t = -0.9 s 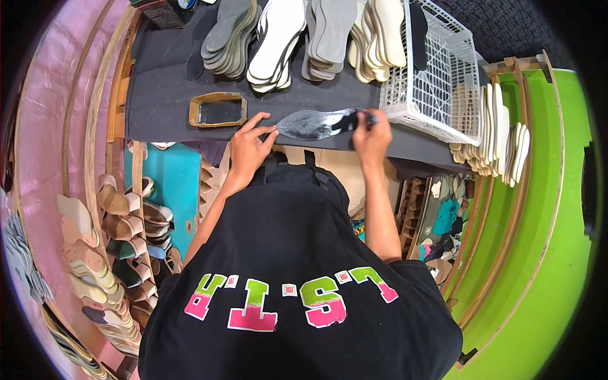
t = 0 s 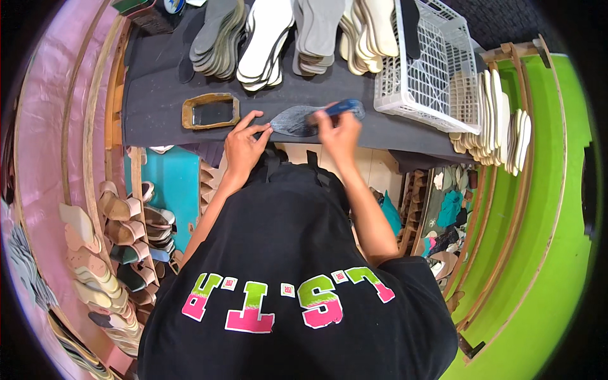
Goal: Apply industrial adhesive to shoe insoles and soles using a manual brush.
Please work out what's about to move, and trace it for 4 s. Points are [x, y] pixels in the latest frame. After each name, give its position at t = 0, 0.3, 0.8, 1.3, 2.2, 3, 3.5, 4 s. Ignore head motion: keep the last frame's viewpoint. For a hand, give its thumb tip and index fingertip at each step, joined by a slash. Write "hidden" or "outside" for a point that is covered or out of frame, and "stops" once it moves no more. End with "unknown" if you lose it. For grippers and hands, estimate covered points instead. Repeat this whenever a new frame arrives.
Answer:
blue-handled glue brush: [330, 111] [326, 118] [306, 114] [284, 119] [364, 107] [312, 127] [313, 123] [299, 127]
right hand: [321, 114]/[325, 113] [329, 122]/[329, 111] [304, 116]/[305, 108] [283, 119]/[286, 114] [354, 103]/[361, 104] [320, 129]/[316, 120] [309, 126]/[312, 120] [309, 127]/[306, 117]

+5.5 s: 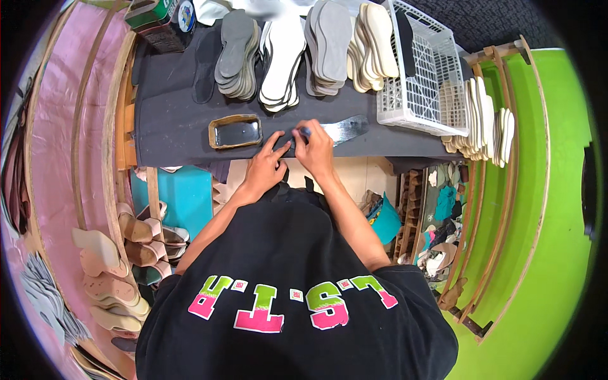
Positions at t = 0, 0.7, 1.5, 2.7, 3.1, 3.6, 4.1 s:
blue-handled glue brush: [299, 134] [343, 138] [324, 143] [244, 130] [254, 131] stops
left hand: [282, 163]/[290, 145] [282, 166]/[289, 149] [276, 161]/[281, 145] [236, 147]/[219, 125] [233, 156]/[216, 137] [275, 162]/[269, 145] [304, 158]/[291, 131]
right hand: [304, 135]/[304, 124] [333, 139]/[340, 137] [319, 145]/[323, 137] [250, 130]/[250, 121] [288, 131]/[288, 115] [337, 124]/[340, 110] [360, 133]/[356, 110]

